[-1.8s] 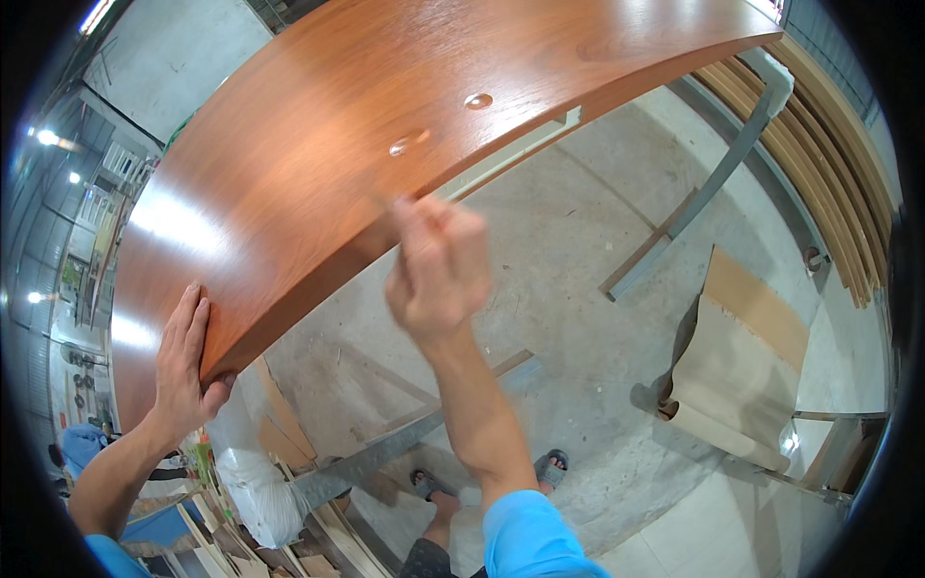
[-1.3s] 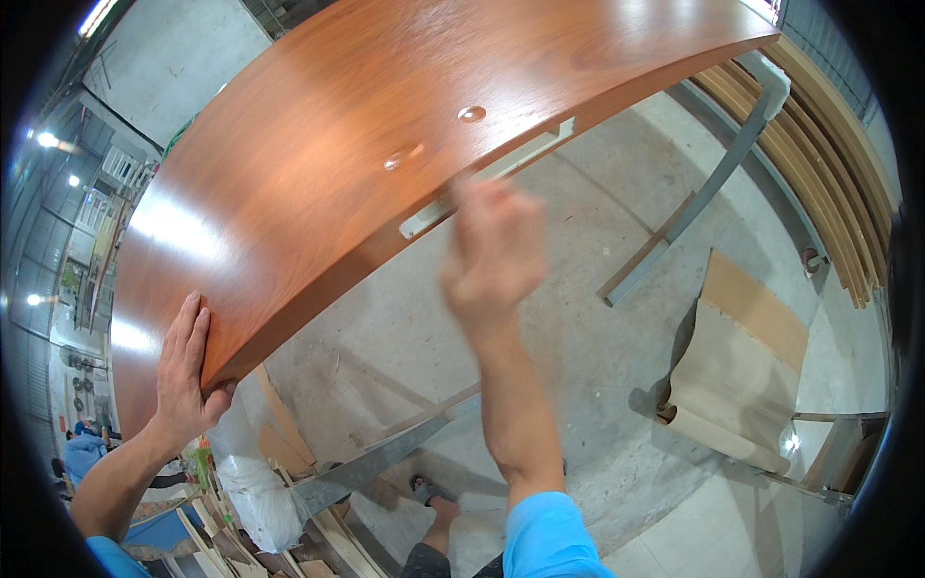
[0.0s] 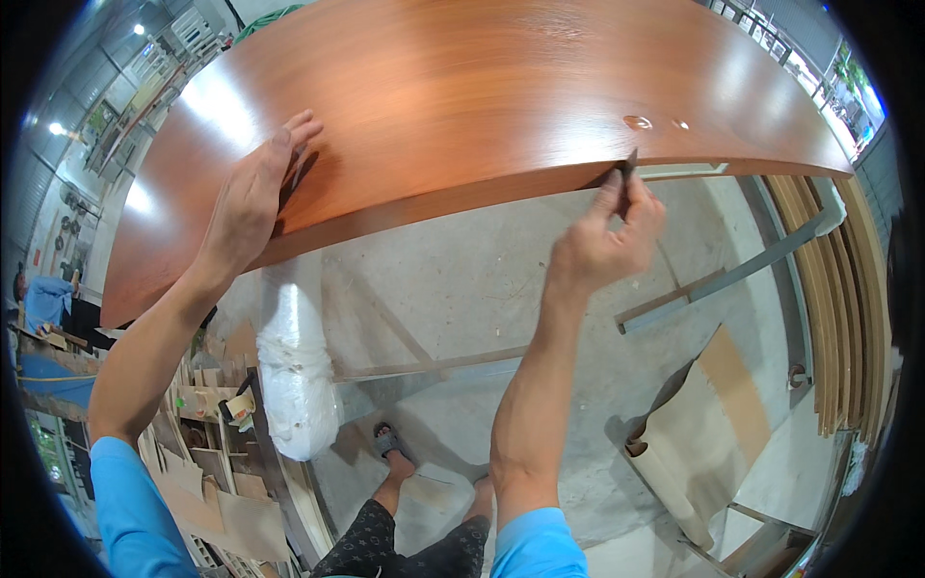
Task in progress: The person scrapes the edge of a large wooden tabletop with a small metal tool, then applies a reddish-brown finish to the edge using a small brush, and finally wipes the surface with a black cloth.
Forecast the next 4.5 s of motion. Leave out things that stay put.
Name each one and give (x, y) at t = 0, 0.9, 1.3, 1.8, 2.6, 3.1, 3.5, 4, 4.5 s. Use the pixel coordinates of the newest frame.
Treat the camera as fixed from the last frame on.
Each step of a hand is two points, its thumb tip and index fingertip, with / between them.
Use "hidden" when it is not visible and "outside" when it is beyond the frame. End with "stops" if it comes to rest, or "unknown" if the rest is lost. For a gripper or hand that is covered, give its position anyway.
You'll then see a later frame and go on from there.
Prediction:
small dark metal scraper blade: (627, 168) (293, 254) (541, 395) (528, 385) (302, 336) (319, 321) (307, 339) (279, 412) (632, 496)
left hand: (280, 133)/(313, 132) (234, 131)/(282, 132) (212, 264)/(201, 227) (134, 302)/(118, 294) (134, 314)/(110, 307) (110, 317)/(112, 302) (107, 318)/(114, 309) (157, 296)/(154, 262) (597, 170)/(609, 125)
right hand: (613, 177)/(630, 166) (336, 269)/(323, 252) (541, 399)/(540, 399) (530, 396)/(529, 394) (297, 351)/(308, 322) (304, 340)/(343, 328) (293, 350)/(319, 329) (287, 404)/(272, 393) (630, 504)/(632, 495)

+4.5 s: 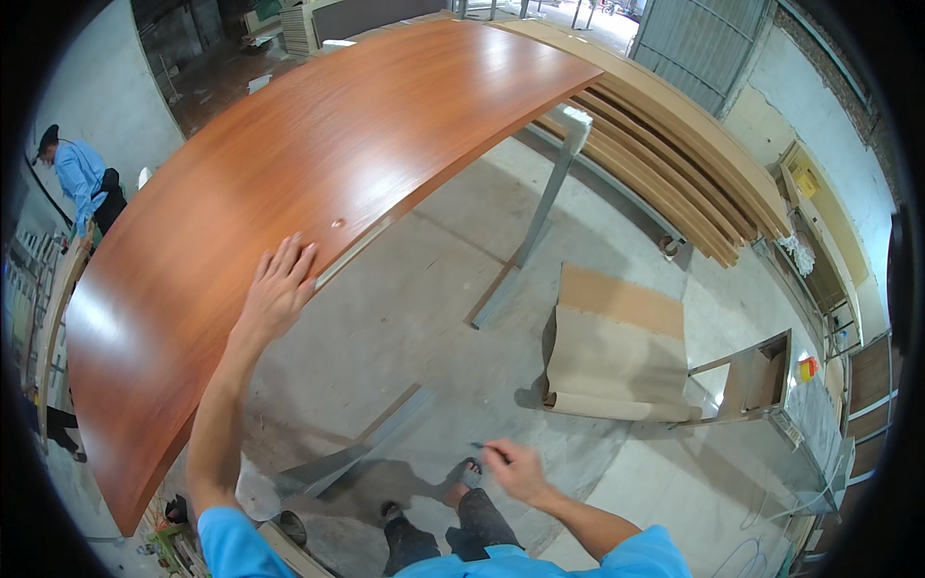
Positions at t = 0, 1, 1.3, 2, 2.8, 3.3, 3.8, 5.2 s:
small dark metal scraper blade: (483, 447) (607, 211) (608, 188) (592, 110) (587, 99) (579, 146) (587, 183) (588, 286)
left hand: (309, 284)/(306, 249) (528, 116)/(522, 103) (560, 98)/(557, 88) (581, 83)/(576, 74) (578, 80)/(573, 72) (578, 77)/(570, 68) (592, 73)/(584, 63) (502, 117)/(486, 104)
right hand: (483, 452)/(484, 446) (610, 213)/(605, 216) (609, 190)/(605, 192) (594, 111)/(590, 111) (588, 101)/(585, 100) (581, 148)/(578, 148) (588, 184)/(586, 187) (590, 288)/(586, 291)

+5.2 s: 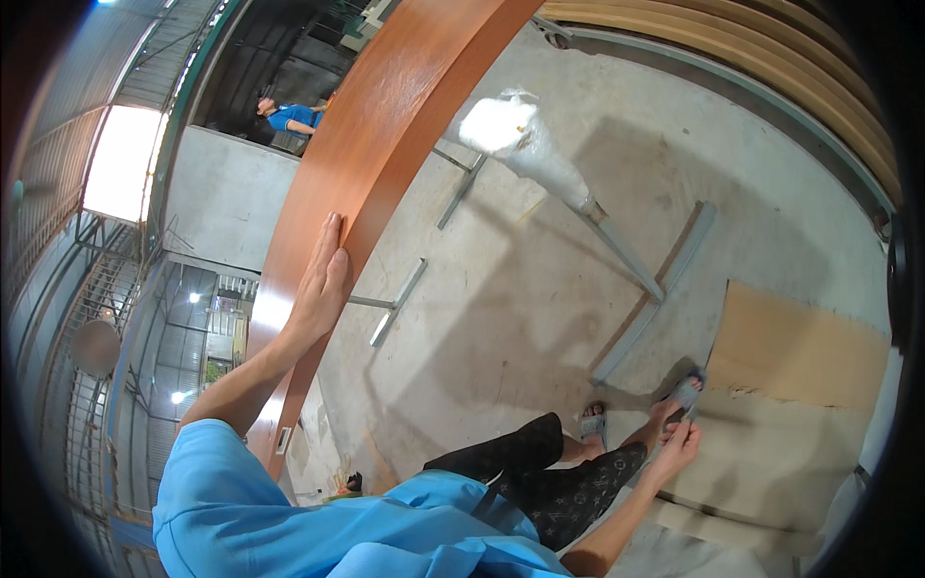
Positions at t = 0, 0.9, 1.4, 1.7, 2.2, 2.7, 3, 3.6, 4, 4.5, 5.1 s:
small dark metal scraper blade: (688, 415) (809, 240) (397, 187) (354, 292) (355, 358) (322, 367) (303, 421) (291, 416) (286, 433) (282, 449) (271, 454)
left hand: (340, 247)/(334, 215) (320, 388)/(289, 361) (295, 384)/(293, 365) (292, 384)/(292, 364) (282, 408)/(274, 392) (266, 459)/(264, 456) (270, 451)/(263, 441) (273, 451)/(264, 435) (272, 452)/(263, 435) (264, 459)/(259, 442) (263, 455)/(259, 440)
right hand: (689, 420)/(681, 424) (793, 253)/(788, 250) (395, 202)/(398, 171) (362, 307)/(344, 277) (363, 364)/(346, 340) (326, 377)/(316, 350) (316, 432)/(292, 411) (300, 426)/(281, 406) (302, 468)/(280, 453) (294, 457)/(272, 445) (282, 459)/(261, 449)

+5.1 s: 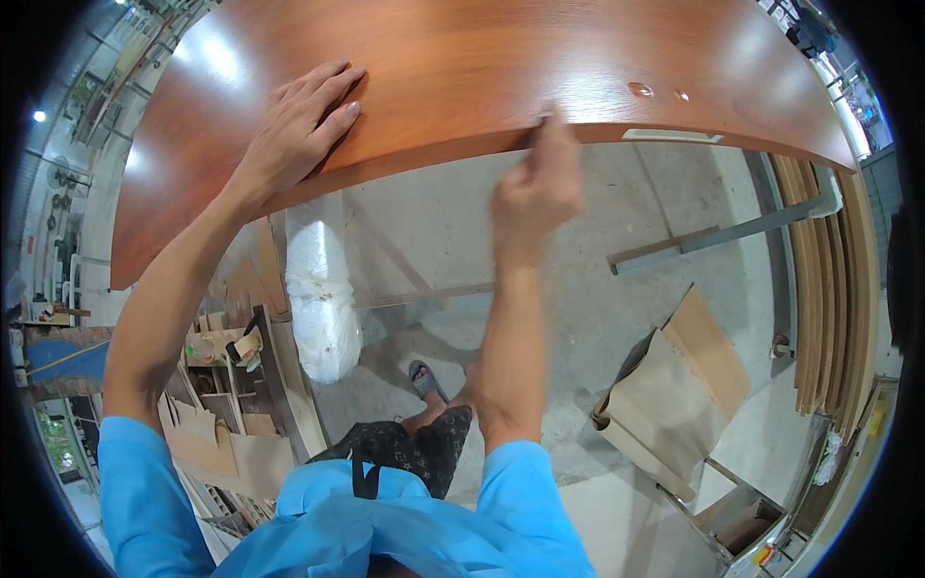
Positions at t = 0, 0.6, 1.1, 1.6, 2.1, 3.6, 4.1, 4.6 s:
small dark metal scraper blade: (543, 121) (702, 121) (699, 121) (697, 121) (727, 125) (683, 129) (694, 131) hidden
left hand: (346, 109)/(352, 70) (329, 116)/(338, 77) (329, 119)/(338, 78) (318, 120)/(327, 83) (321, 122)/(333, 84) (324, 121)/(334, 82) (332, 122)/(334, 90) (158, 259)/(159, 242)
right hand: (537, 146)/(555, 94) (695, 128)/(711, 111) (637, 149)/(645, 111) (692, 143)/(705, 123) (725, 138)/(732, 122) (673, 145)/(690, 118) (685, 134)/(696, 119) (384, 202)/(376, 174)

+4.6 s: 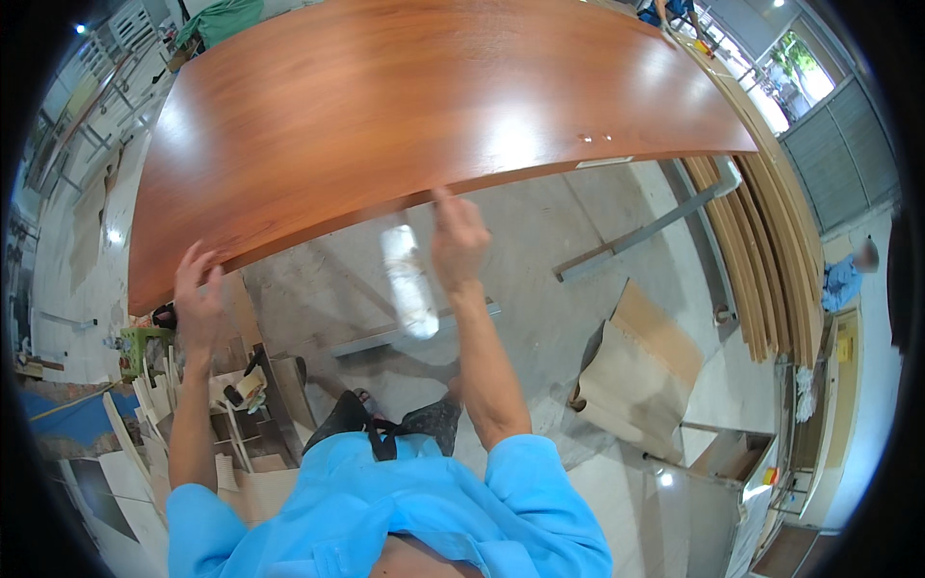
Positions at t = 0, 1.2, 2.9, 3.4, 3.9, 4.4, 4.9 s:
left hand: (211, 272)/(208, 256) (137, 250)/(156, 253) (165, 398)/(189, 392) (168, 390)/(189, 382) (175, 391)/(196, 379) (185, 391)/(203, 379) (192, 391)/(215, 380)
right hand: (447, 213)/(447, 194) (414, 223)/(415, 210) (486, 324)/(491, 302) (525, 295)/(536, 273) (304, 425)/(287, 408) (284, 436)/(262, 416) (290, 434)/(270, 411)

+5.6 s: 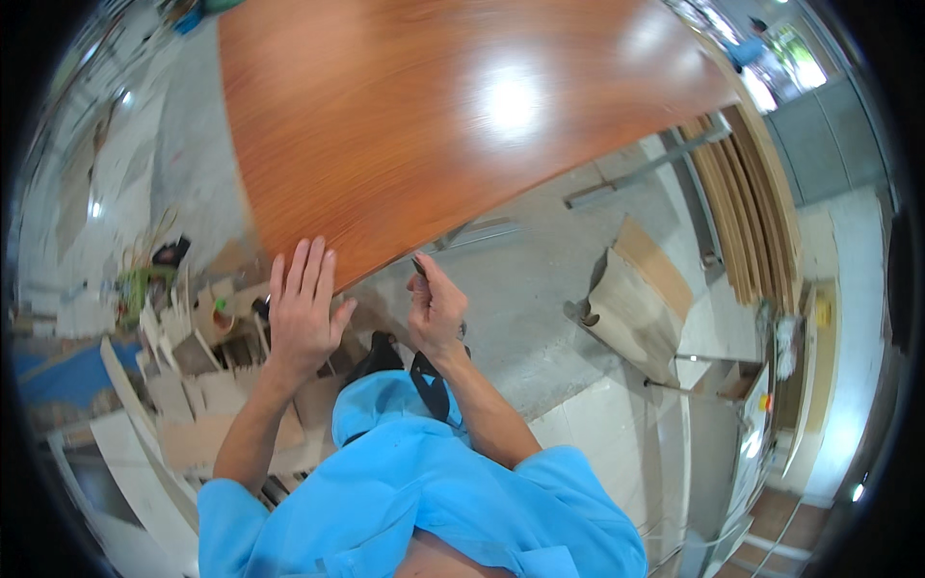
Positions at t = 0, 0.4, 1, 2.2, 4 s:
small dark metal scraper blade: (419, 266) (538, 176) (675, 121) (699, 109) hidden
left hand: (339, 295)/(321, 246) (415, 247)/(409, 192) (592, 161)/(577, 123) (646, 135)/(645, 112) (399, 299)/(371, 263)
right hand: (414, 278)/(417, 256) (538, 185)/(545, 168) (673, 123)/(676, 118) (699, 114)/(701, 109) (565, 124)/(561, 128)

